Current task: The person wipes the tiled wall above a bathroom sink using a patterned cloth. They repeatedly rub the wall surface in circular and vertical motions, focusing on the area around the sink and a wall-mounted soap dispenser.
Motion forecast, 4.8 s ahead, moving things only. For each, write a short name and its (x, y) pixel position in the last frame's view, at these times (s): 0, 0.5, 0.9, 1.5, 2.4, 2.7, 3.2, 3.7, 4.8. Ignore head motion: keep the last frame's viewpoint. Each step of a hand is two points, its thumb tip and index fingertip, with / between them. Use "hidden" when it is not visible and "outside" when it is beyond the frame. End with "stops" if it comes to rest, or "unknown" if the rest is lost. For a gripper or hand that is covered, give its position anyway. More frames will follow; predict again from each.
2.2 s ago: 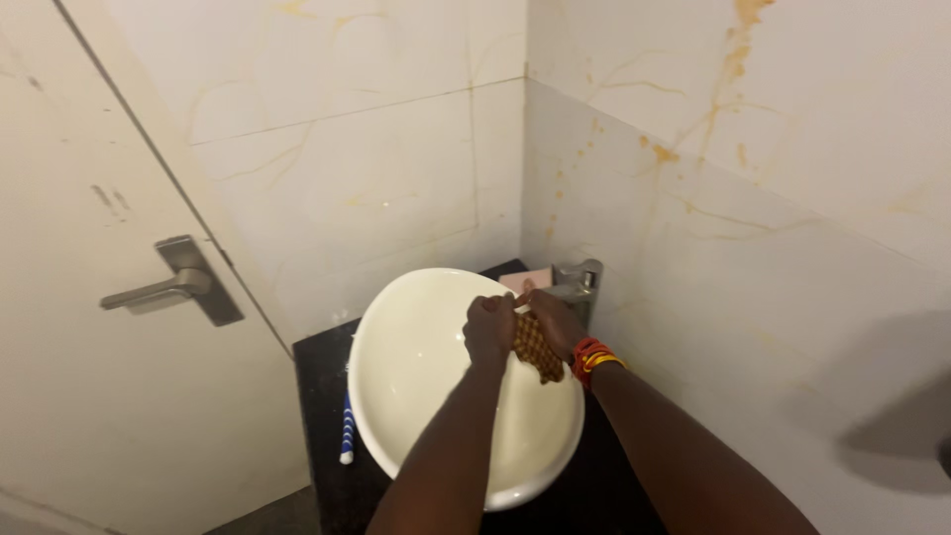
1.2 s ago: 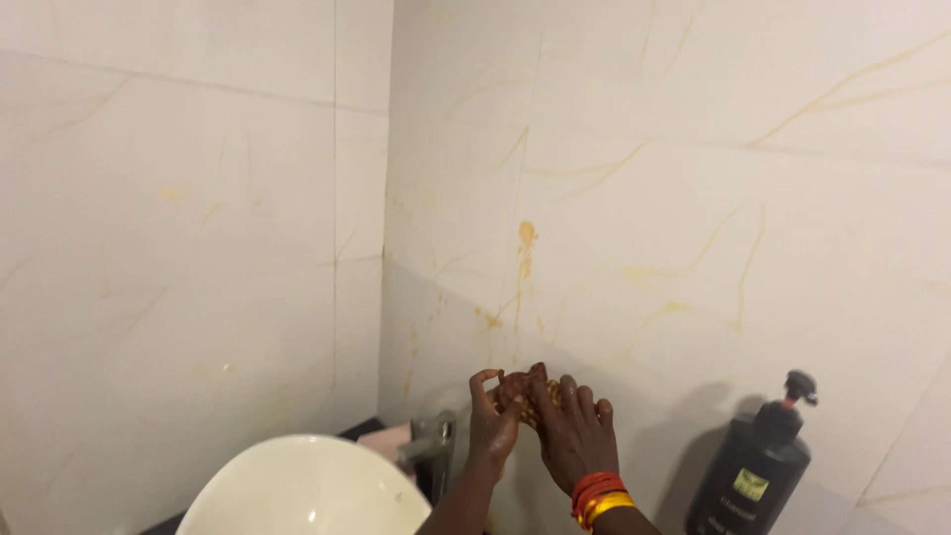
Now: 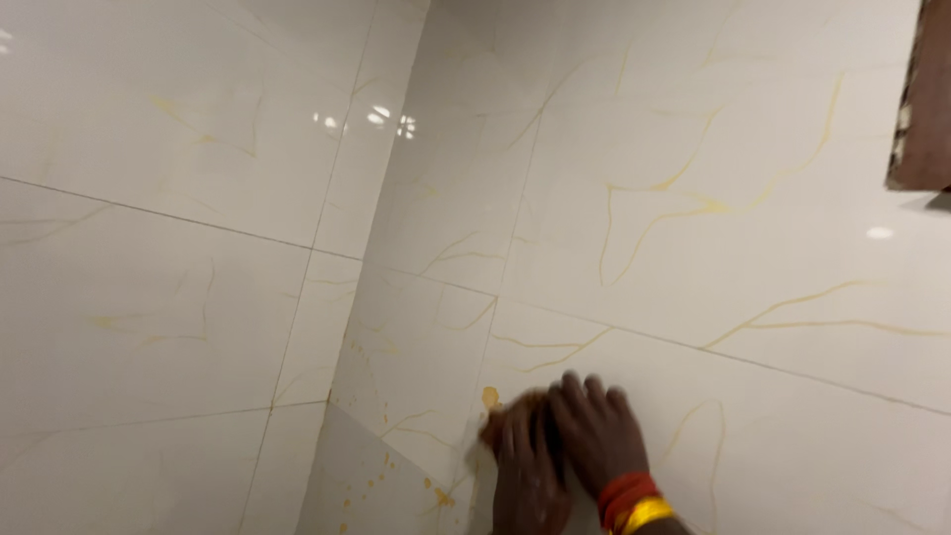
brown and yellow checkered cloth: (523, 416) (493, 372) (447, 464) outside (434, 511) outside outside (543, 362) (640, 367)
left hand: (557, 444)/(548, 411) (531, 390)/(523, 342) (476, 488)/(465, 438) outside/(450, 519) (474, 523)/(451, 478) outside outside (583, 389)/(567, 337) (693, 397)/(669, 334)
right hand: (569, 424)/(562, 391) (537, 378)/(533, 330) (481, 463)/(474, 421) outside/(453, 508) (474, 507)/(465, 464) outside outside/(461, 533) (591, 379)/(582, 331) (697, 397)/(692, 332)

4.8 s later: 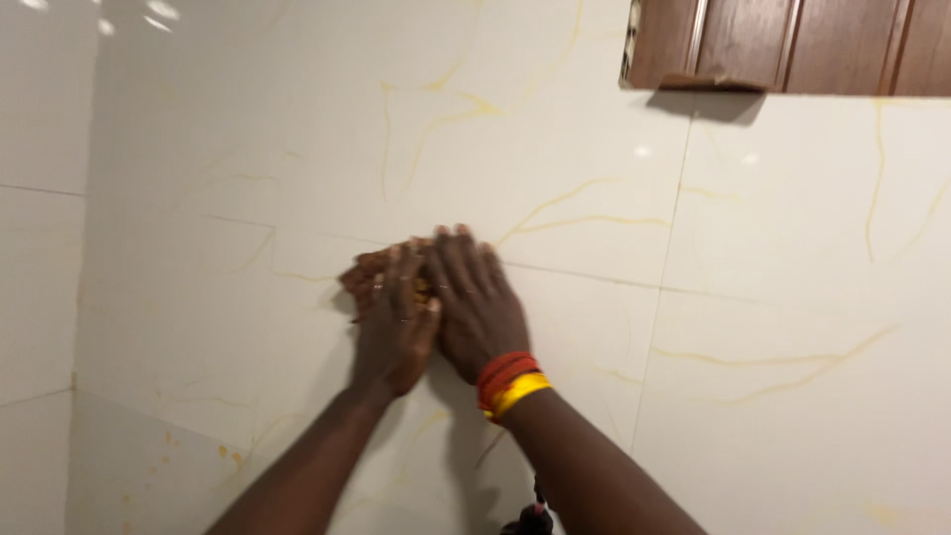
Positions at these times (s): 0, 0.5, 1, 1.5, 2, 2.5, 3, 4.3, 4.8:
brown and yellow checkered cloth: (389, 279) (533, 201) (511, 233) (502, 174) (505, 180) (466, 270) (489, 253) (554, 417) (530, 459)
left hand: (437, 300)/(416, 245) (587, 231)/(578, 174) (563, 272)/(557, 220) (551, 211)/(550, 149) (549, 218)/(547, 158) (509, 302)/(502, 246) (547, 284)/(534, 226) (557, 395)/(551, 381) (536, 430)/(568, 415)
right hand: (441, 299)/(433, 240) (590, 232)/(595, 169) (568, 261)/(577, 212) (555, 206)/(568, 141) (550, 216)/(565, 151) (506, 300)/(516, 239) (549, 282)/(551, 219) (560, 450)/(574, 414) (544, 501)/(551, 464)

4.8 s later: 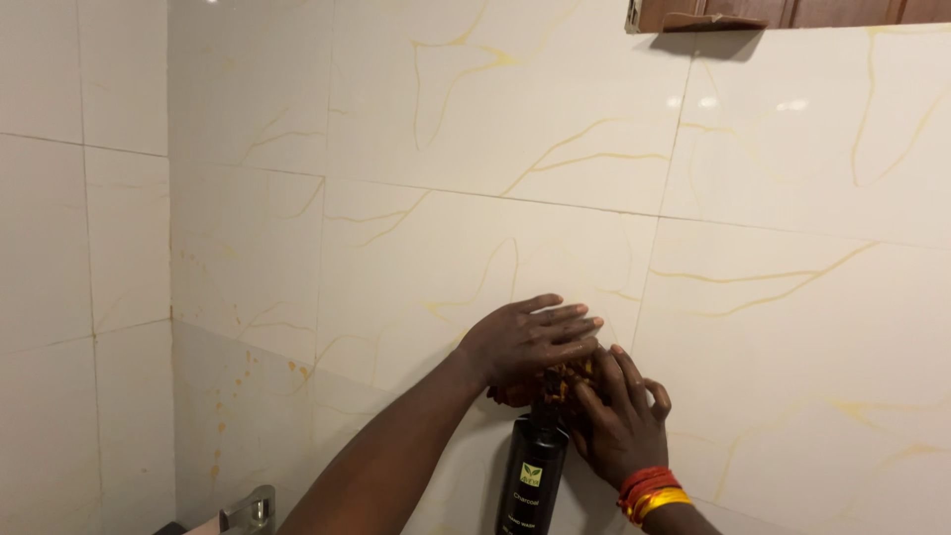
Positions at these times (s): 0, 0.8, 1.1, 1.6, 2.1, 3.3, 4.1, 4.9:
brown and yellow checkered cloth: (556, 380) (543, 361) (558, 312) (578, 335) (599, 423) (595, 466) (599, 502) outside
left hand: (562, 354)/(593, 341) (544, 351)/(572, 312) (552, 296)/(567, 255) (544, 335)/(550, 287) (514, 381)/(533, 339) (483, 486)/(513, 436) (477, 490)/(514, 440) (477, 508)/(514, 448)
right hand: (568, 418)/(576, 386) (560, 387)/(565, 352) (594, 323)/(592, 299) (598, 353)/(564, 316) (591, 448)/(585, 401) (589, 494)/(595, 455) (609, 519)/(591, 479) outside/(564, 505)

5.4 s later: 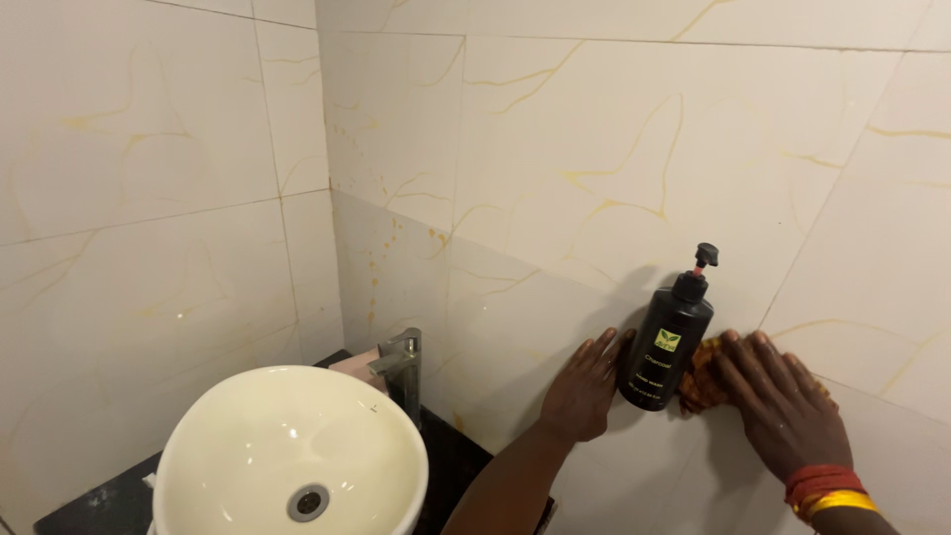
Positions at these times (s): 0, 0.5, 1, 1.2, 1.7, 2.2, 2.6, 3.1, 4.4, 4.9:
brown and yellow checkered cloth: (724, 374) (706, 412) (762, 350) (808, 300) (781, 317) (796, 269) (806, 119) (734, 80) (587, 102) (571, 106)
left hand: (602, 391)/(631, 343) (618, 458)/(659, 426) (706, 452)/(758, 411) (763, 418)/(794, 357) (760, 362)/(757, 355) (791, 344)/(802, 296) (805, 180)/(805, 140) (732, 134)/(717, 91) (582, 139)/(569, 100) (568, 143)/(557, 107)
right hand: (751, 396)/(718, 346) (732, 441)/(698, 388) (794, 372)/(772, 323) (835, 321)/(826, 272) (791, 365)/(795, 315) (812, 325)/(822, 271) (816, 187)/(828, 114) (742, 138)/(743, 70) (593, 143)/(582, 87) (575, 140)/(565, 87)

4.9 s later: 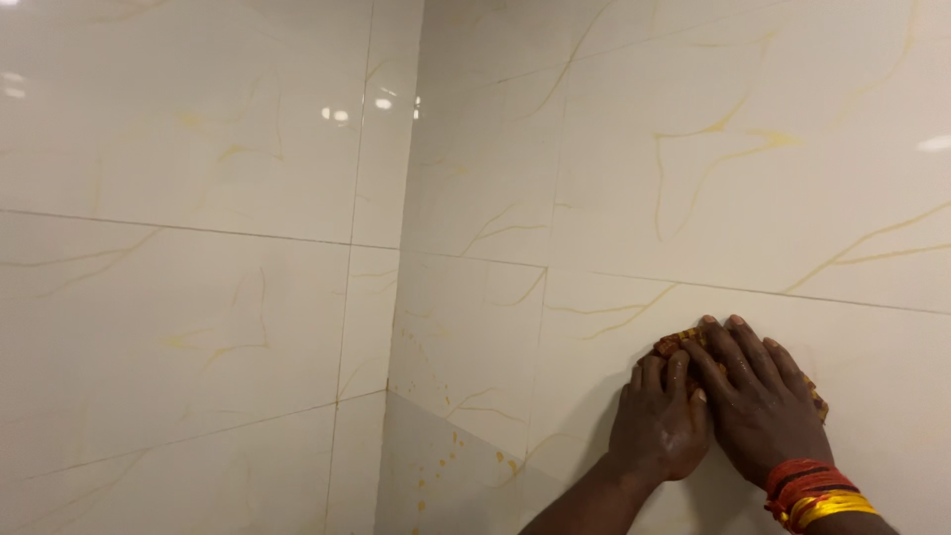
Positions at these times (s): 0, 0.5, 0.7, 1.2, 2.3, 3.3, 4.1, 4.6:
brown and yellow checkered cloth: (698, 354) (665, 369) (656, 381) (637, 362) (592, 340) (569, 308) (517, 460) outside
left hand: (702, 396)/(678, 351) (677, 425)/(664, 376) (662, 437)/(650, 386) (638, 408)/(638, 368) (589, 382)/(587, 346) (568, 343)/(568, 309) (509, 498)/(511, 462) outside
right hand: (707, 391)/(690, 334) (676, 419)/(671, 364) (667, 431)/(660, 376) (641, 411)/(640, 359) (588, 378)/(599, 336) (562, 345)/(567, 299) (506, 498)/(513, 445) outside/(510, 523)

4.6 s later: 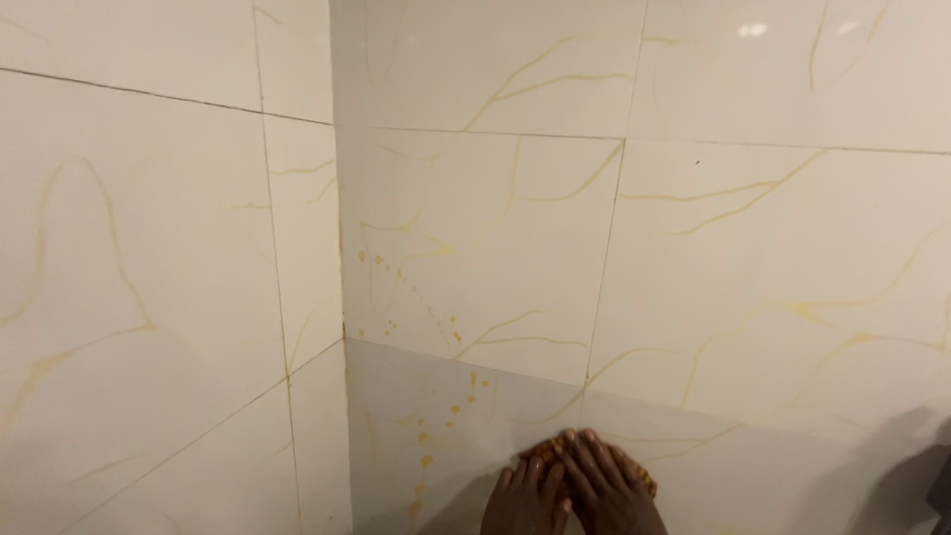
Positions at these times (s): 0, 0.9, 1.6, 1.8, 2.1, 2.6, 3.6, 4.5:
brown and yellow checkered cloth: (568, 453) (544, 335) (560, 278) (569, 331) (586, 448) (515, 308) (480, 347) (431, 266)
left hand: (567, 499)/(556, 461) (556, 375)/(539, 336) (585, 292)/(542, 255) (584, 358)/(572, 318) (572, 479)/(607, 454) (526, 327)/(519, 283) (497, 366)/(484, 326) (451, 275)/(419, 238)
right hand: (564, 493)/(564, 444) (571, 363)/(547, 320) (633, 235)/(623, 179) (620, 236)/(613, 180) (614, 238)/(606, 184) (628, 237)/(621, 178) (521, 296)/(508, 239) (511, 280)/(497, 229)

